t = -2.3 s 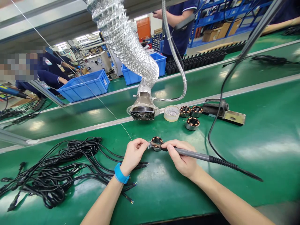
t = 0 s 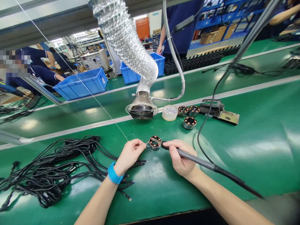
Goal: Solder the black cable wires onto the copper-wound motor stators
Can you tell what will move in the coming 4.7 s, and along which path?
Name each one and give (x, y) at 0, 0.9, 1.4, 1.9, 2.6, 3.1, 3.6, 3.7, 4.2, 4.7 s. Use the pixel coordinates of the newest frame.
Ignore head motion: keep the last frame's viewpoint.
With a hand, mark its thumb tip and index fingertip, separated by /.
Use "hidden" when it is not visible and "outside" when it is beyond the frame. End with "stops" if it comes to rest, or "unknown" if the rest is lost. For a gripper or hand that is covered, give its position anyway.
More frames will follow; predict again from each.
grey soldering iron: (190, 156) (186, 164) (189, 162) (191, 159) (177, 137) (160, 143) (162, 144) (160, 144) (157, 146) (157, 155)
copper-wound motor stator: (155, 142) (155, 142) (155, 142) (155, 142) (155, 142) (155, 143) (156, 144) (155, 144) (152, 145) (147, 137)
thin silver solder wire: (79, 78) (80, 79) (80, 79) (81, 79) (79, 77) (81, 81) (86, 84) (83, 85) (82, 81) (91, 98)
right hand: (169, 146)/(163, 145) (168, 153)/(161, 155) (171, 151)/(163, 153) (172, 146)/(165, 147) (167, 130)/(165, 122) (155, 146)/(149, 135) (156, 147)/(151, 137) (156, 148)/(151, 137) (152, 146)/(145, 139) (153, 149)/(145, 145)

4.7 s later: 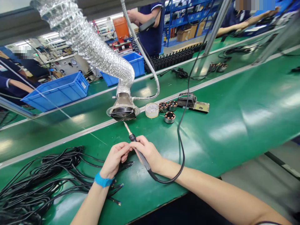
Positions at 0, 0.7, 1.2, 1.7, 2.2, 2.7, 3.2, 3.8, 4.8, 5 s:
grey soldering iron: (140, 153) (177, 121) (175, 125) (141, 147) (140, 145) (139, 144) (139, 145) (140, 144) (141, 142) (143, 140)
copper-wound motor stator: (131, 137) (126, 130) (124, 128) stops
copper-wound motor stator: (170, 117) (168, 118) (167, 120) (137, 145) (134, 145) (134, 145) (133, 145) (135, 145) (134, 143) (135, 142)
black cable: hidden (113, 147) (113, 145) (112, 132) stops
thin silver solder wire: (59, 108) (70, 115) (77, 119) (44, 93) (36, 87) (36, 86) (36, 84) (38, 87) (43, 92) (47, 80)
left hand: (131, 144)/(132, 150) (117, 128)/(118, 129) (113, 135)/(117, 138) (129, 144)/(131, 145) (125, 137)/(127, 143) (126, 136)/(126, 142) (126, 134)/(128, 140) (127, 141)/(129, 146) (127, 155)/(126, 157) (130, 162)/(127, 164)
right hand: (136, 148)/(127, 146) (169, 121)/(169, 113) (167, 124)/(167, 115) (140, 153)/(131, 144) (136, 151)/(130, 141) (135, 150)/(129, 141) (134, 150)/(129, 142) (134, 150)/(130, 141) (135, 148)/(131, 138) (136, 147)/(132, 136)

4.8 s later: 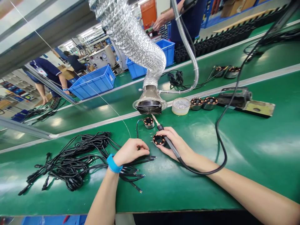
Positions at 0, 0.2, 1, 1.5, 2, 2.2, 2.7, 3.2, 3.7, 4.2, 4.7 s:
grey soldering iron: (168, 140) (170, 139) (157, 136) (156, 138) (154, 138) (155, 138) (161, 135) (177, 142) (179, 140) stops
copper-wound motor stator: (159, 140) (160, 138) (152, 136) (152, 139) (150, 141) (149, 142) (153, 140) stops
black cable: (144, 157) (145, 157) (137, 142) (137, 141) (140, 142) (139, 142) (138, 139) stops
thin silver solder wire: (87, 83) (89, 72) (85, 75) (87, 82) (90, 79) (85, 78) (86, 77) (84, 78) (83, 78) stops
left hand: (151, 151)/(149, 152) (154, 158)/(150, 159) (143, 137)/(144, 139) (143, 135)/(142, 138) (148, 143)/(148, 146) (147, 141)/(146, 145) (144, 135)/(143, 139) stops
right hand: (160, 145)/(157, 134) (161, 144)/(159, 133) (150, 138)/(146, 131) (148, 139)/(147, 131) (147, 138)/(142, 132) (149, 136)/(144, 130) (154, 131)/(150, 125) (159, 136)/(154, 139) (161, 135)/(155, 138) stops

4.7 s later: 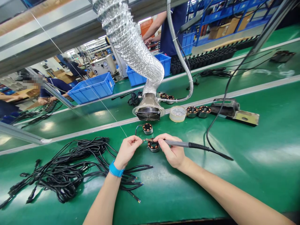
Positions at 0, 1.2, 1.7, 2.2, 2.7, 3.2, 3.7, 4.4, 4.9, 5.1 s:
grey soldering iron: (177, 144) (179, 144) (159, 145) (154, 145) (166, 143) (179, 145) (184, 144) (179, 145) (154, 145) (154, 147)
right hand: (159, 139)/(155, 142) (161, 138)/(156, 140) (151, 140)/(145, 135) (149, 142)/(140, 135) (155, 138)/(151, 134) (161, 140)/(156, 145) (164, 137)/(158, 142) (160, 138)/(155, 140) (149, 143)/(140, 135) (149, 145)/(140, 137)

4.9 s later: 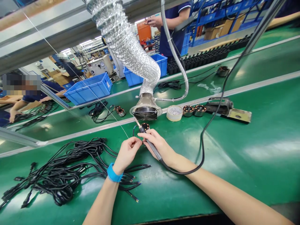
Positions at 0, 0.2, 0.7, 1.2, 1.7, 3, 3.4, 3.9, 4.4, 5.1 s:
grey soldering iron: (151, 144) (151, 146) (152, 147) (154, 143) (162, 146) (179, 149) (180, 149) (180, 149) (181, 148) (153, 146)
thin silver solder wire: (82, 81) (82, 81) (82, 82) (81, 81) (81, 81) (79, 80) (80, 82) (81, 83) (83, 85) (89, 91)
right hand: (146, 142)/(138, 134) (147, 144)/(137, 137) (148, 145)/(139, 139) (149, 142)/(143, 134) (153, 140)/(149, 137) (161, 140)/(156, 149) (161, 140)/(156, 148) (162, 139)/(156, 146) (165, 138)/(158, 144) (147, 142)/(140, 135)

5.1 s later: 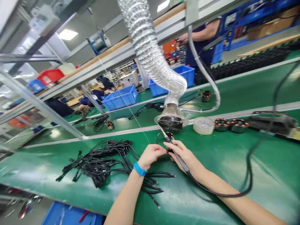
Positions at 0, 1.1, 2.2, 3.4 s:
grey soldering iron: (177, 156) (205, 155) (223, 154) (213, 152)
copper-wound motor stator: (169, 136) (169, 136) (166, 136) (141, 119)
copper-wound motor stator: (172, 154) (170, 146) (168, 145) (148, 120)
black cable: (157, 137) (157, 137) (151, 158) (138, 143)
black cable: (162, 153) (157, 151) (149, 161) (139, 146)
thin silver solder wire: (125, 102) (132, 110) (150, 115) hidden
left hand: (168, 151)/(165, 154) (164, 140)/(165, 144) (169, 151)/(167, 147) (125, 136)/(124, 134)
right hand: (171, 152)/(164, 143) (194, 141)/(190, 135) (216, 144)/(210, 142) (202, 145)/(200, 139)

